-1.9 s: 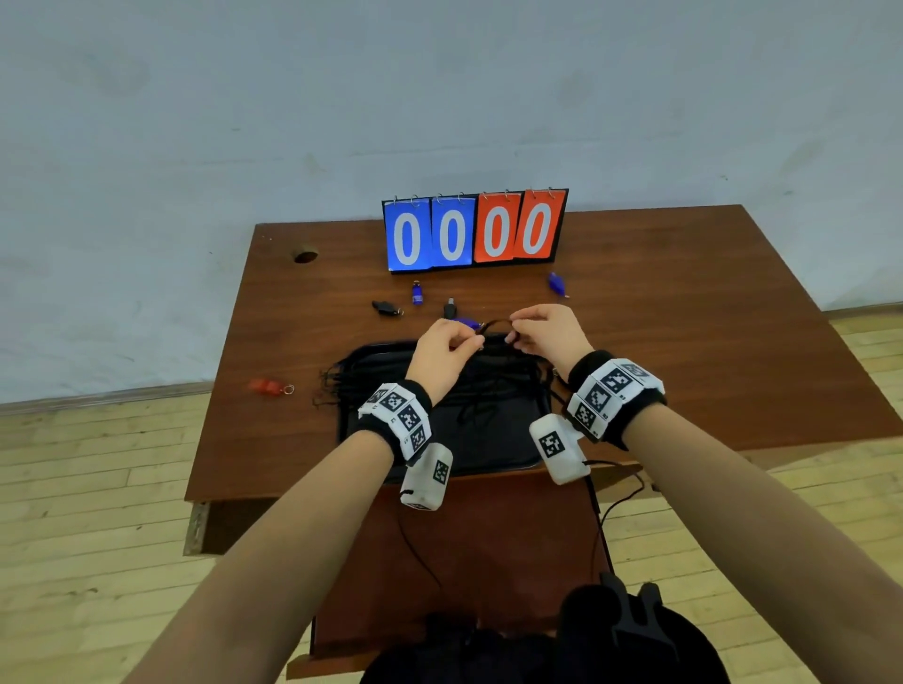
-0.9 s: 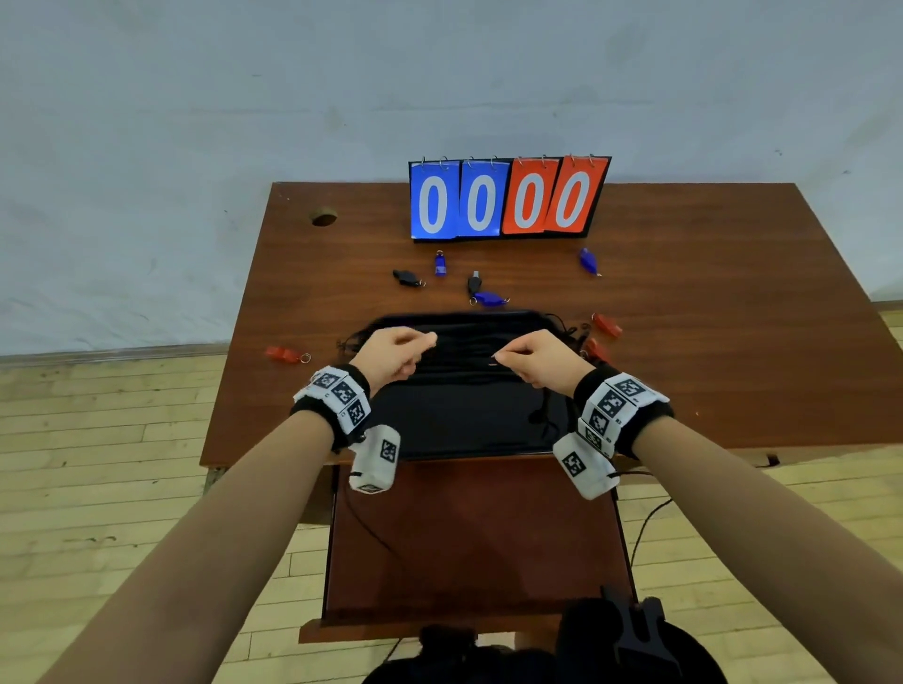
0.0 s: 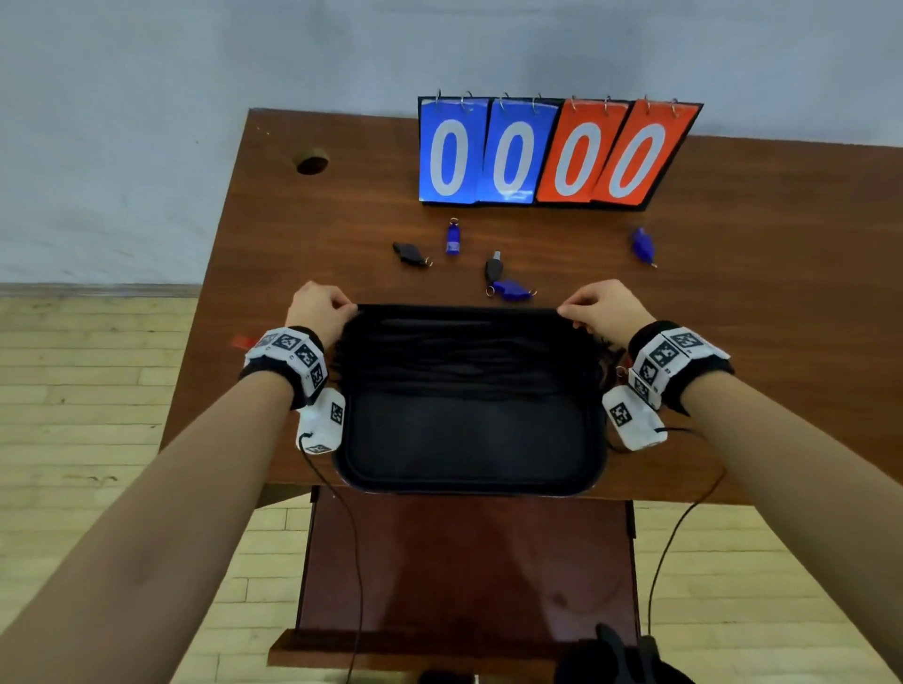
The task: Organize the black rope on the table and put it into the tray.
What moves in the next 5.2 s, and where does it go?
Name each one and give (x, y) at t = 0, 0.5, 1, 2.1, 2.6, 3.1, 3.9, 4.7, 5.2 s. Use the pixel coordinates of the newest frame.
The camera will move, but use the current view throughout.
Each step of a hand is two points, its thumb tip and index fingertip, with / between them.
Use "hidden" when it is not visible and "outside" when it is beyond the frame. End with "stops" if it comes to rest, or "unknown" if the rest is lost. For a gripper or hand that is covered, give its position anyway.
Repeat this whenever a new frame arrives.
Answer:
black rope: (610, 378) (610, 378) (610, 378) (610, 378) (610, 378) (656, 397) (761, 360) outside hidden
left hand: (353, 302)/(349, 313) (353, 299)/(352, 308) (346, 304)/(343, 308) (352, 298)/(366, 297) (408, 347)/(421, 312) (489, 335)/(503, 302) (602, 338)/(610, 322) (784, 237)/(778, 219) (803, 239)/(799, 229)
right hand: (559, 307)/(561, 316) (589, 307)/(591, 311) (578, 312)/(581, 315) (546, 311)/(541, 288) (529, 341)/(522, 319) (641, 338)/(624, 327) (669, 333)/(666, 330) (856, 238)/(854, 198) (784, 264)/(805, 152)

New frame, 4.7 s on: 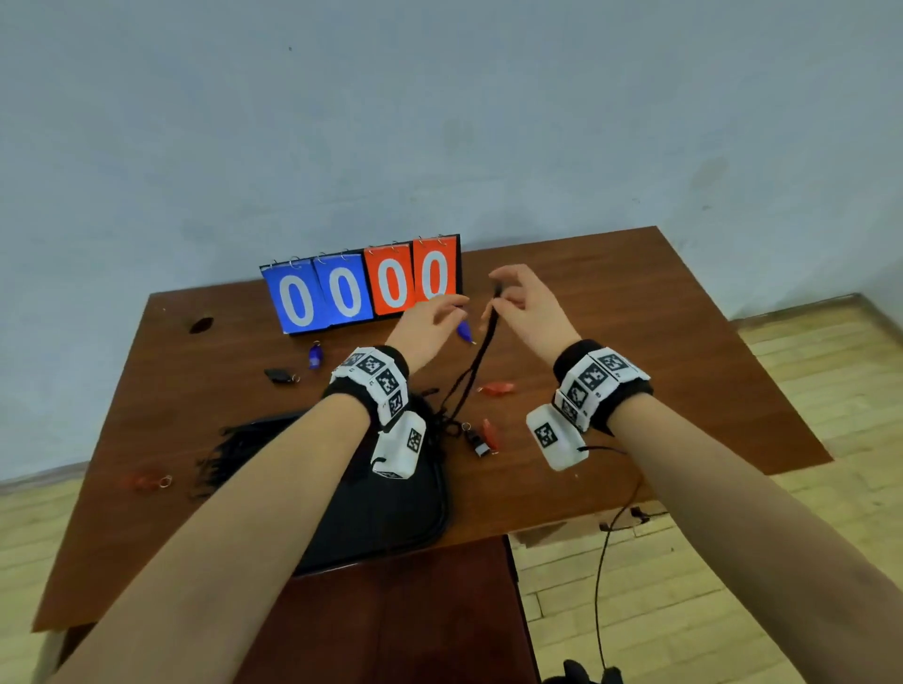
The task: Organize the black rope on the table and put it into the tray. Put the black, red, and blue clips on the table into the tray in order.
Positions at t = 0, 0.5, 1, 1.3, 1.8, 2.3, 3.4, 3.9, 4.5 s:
black rope: (476, 360) (470, 378) (339, 411) (302, 439) (315, 482) (324, 490) (320, 485) (317, 485) (311, 486)
left hand: (463, 308)/(468, 297) (412, 310)/(422, 305) (289, 407)/(291, 413) (230, 451)/(221, 461) (198, 501)/(186, 518) (209, 502)/(192, 516) (187, 492)/(183, 500) (187, 472)/(184, 471) (395, 472)/(399, 456)
right hand: (496, 300)/(488, 278) (406, 326)/(403, 267) (351, 401)/(353, 404) (374, 424)/(378, 432) (421, 458)/(426, 466) (430, 461)/(442, 458) (429, 451)/(447, 448) (427, 455)/(454, 445) (458, 479)/(441, 468)

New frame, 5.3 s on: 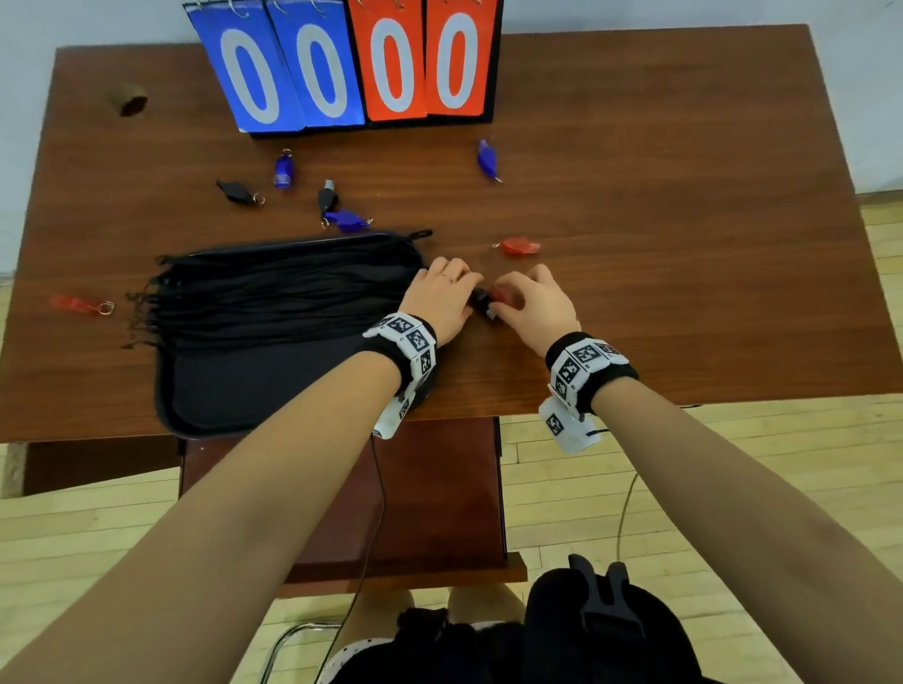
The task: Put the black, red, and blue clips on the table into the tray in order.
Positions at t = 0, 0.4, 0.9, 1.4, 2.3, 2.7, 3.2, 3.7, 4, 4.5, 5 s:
black whistle-shaped clip: (481, 300) (482, 304) (414, 267) (225, 338) (200, 378) (197, 380) (199, 369) (192, 368) (190, 375) stops
left hand: (471, 303)/(480, 273) (486, 306)/(477, 287) (405, 277)/(411, 254) (236, 359)/(224, 354) (182, 381)/(193, 376) (192, 379)/(202, 369) (184, 371)/(192, 357) (188, 372)/(189, 351) (183, 383)/(189, 359) (178, 381)/(189, 360) (181, 389)/(186, 363)
right hand: (492, 303)/(498, 284) (488, 310)/(492, 292) (430, 266)/(428, 251) (233, 344)/(236, 321) (205, 371)/(213, 366) (196, 373)/(205, 365) (211, 367)/(215, 368) (201, 369)/(211, 370) (195, 382)/(209, 360) (198, 384)/(212, 367) (205, 384)/(209, 365)

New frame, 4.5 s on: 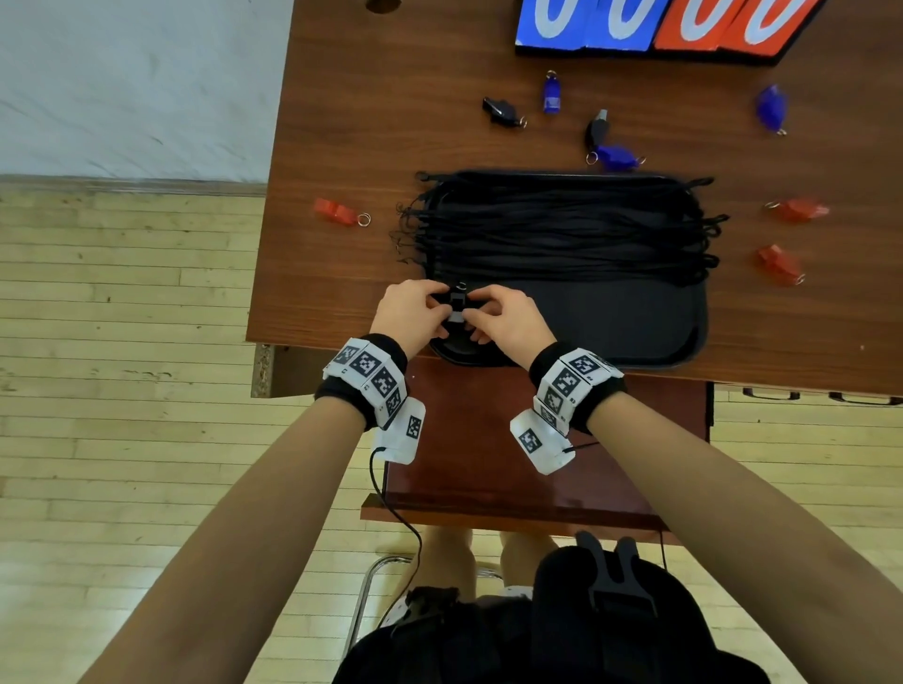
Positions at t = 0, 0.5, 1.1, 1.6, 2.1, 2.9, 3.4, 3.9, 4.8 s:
black whistle-shaped clip: (502, 111) (502, 111) (502, 111) (502, 111) (502, 111) (506, 113) (522, 107) (502, 217) (500, 307)
left hand: (447, 305)/(448, 285) (450, 313)/(447, 288) (449, 295)/(453, 300) (450, 298)/(450, 293) (452, 250)/(452, 245) (501, 101)/(493, 83) (518, 98)/(511, 99) (501, 231)/(504, 210) (484, 303)/(495, 292)
right hand: (466, 310)/(469, 295) (470, 312)/(464, 294) (481, 305)/(470, 287) (477, 308)/(464, 291) (494, 272)/(488, 258) (510, 122)/(509, 109) (533, 93)/(527, 95) (516, 217)/(513, 198) (513, 305)/(502, 293)

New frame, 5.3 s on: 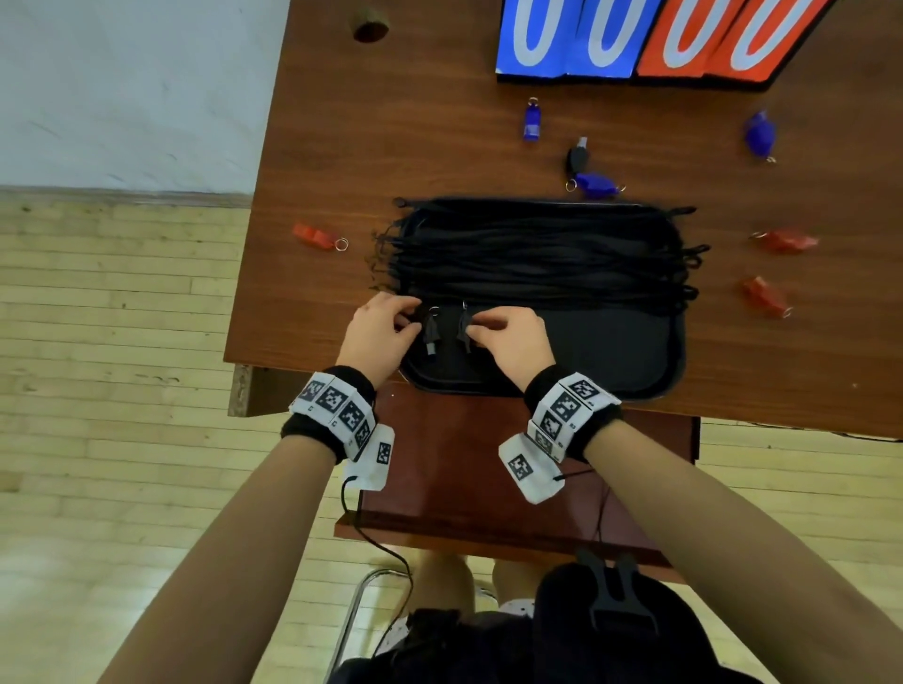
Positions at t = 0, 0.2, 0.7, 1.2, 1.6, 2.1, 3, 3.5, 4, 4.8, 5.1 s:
black whistle-shaped clip: (576, 158) (576, 158) (576, 158) (576, 158) (576, 158) (576, 158) (575, 158) (570, 147) (564, 174) (473, 310) (474, 333)
left hand: (417, 321)/(419, 299) (428, 330)/(426, 303) (407, 314)/(429, 302) (448, 360)/(451, 311) (446, 358)/(449, 312) (467, 330)/(473, 281) (586, 152)/(572, 137) (585, 146)/(576, 129) (564, 158)/(561, 150) (450, 299)/(459, 283) (460, 341)/(464, 297)
right hand: (470, 324)/(473, 315) (462, 326)/(466, 316) (460, 327)/(461, 322) (462, 326)/(464, 331) (461, 327)/(463, 333) (484, 319)/(490, 316) (608, 139)/(589, 137) (594, 126)/(587, 126) (583, 164)/(575, 174) (482, 326)/(480, 310) (483, 341)/(486, 330)

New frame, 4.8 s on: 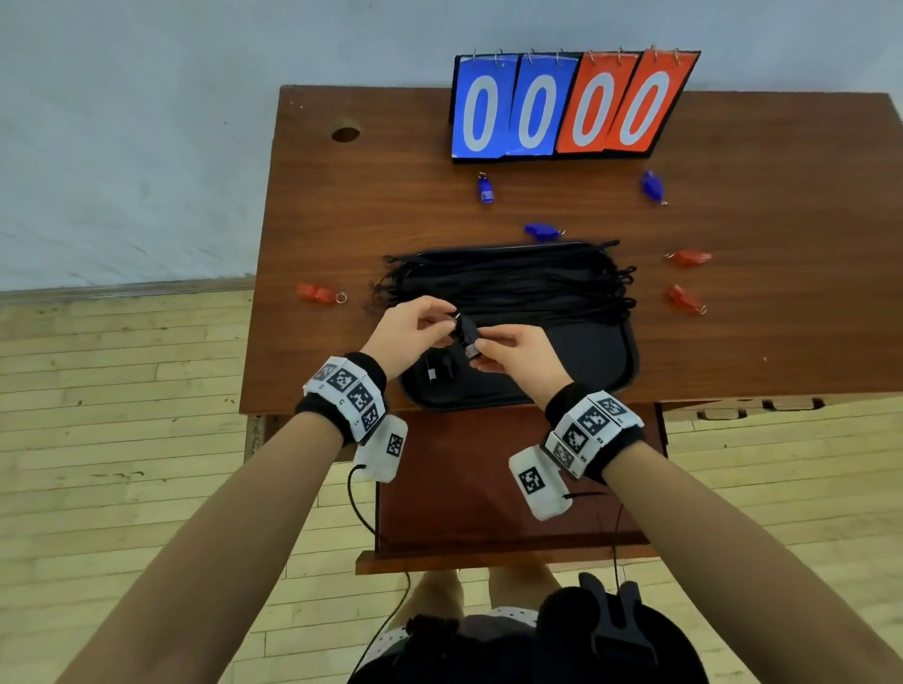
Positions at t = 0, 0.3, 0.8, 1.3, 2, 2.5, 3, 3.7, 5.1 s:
black whistle-shaped clip: (467, 333) (468, 355) (469, 358) (468, 362) (469, 357) hidden hidden hidden hidden
red whistle-shaped clip: (316, 293) (316, 293) (316, 293) (316, 293) (316, 293) (316, 293) (312, 291) (307, 272) (533, 350)
left hand: (450, 323)/(454, 311) (459, 361)/(456, 326) (463, 370)/(464, 339) (468, 383)/(466, 342) (450, 371)/(443, 322) (342, 305)/(333, 272) (308, 299)/(314, 278) (300, 270)/(306, 264) (533, 366)/(520, 328)
right hand: (479, 342)/(474, 331) (478, 359)/(477, 352) (476, 362)/(476, 355) (478, 362)/(476, 352) (482, 345)/(483, 335) (390, 294)/(391, 280) (311, 296)/(310, 282) (310, 271)/(310, 267) (536, 348)/(532, 327)

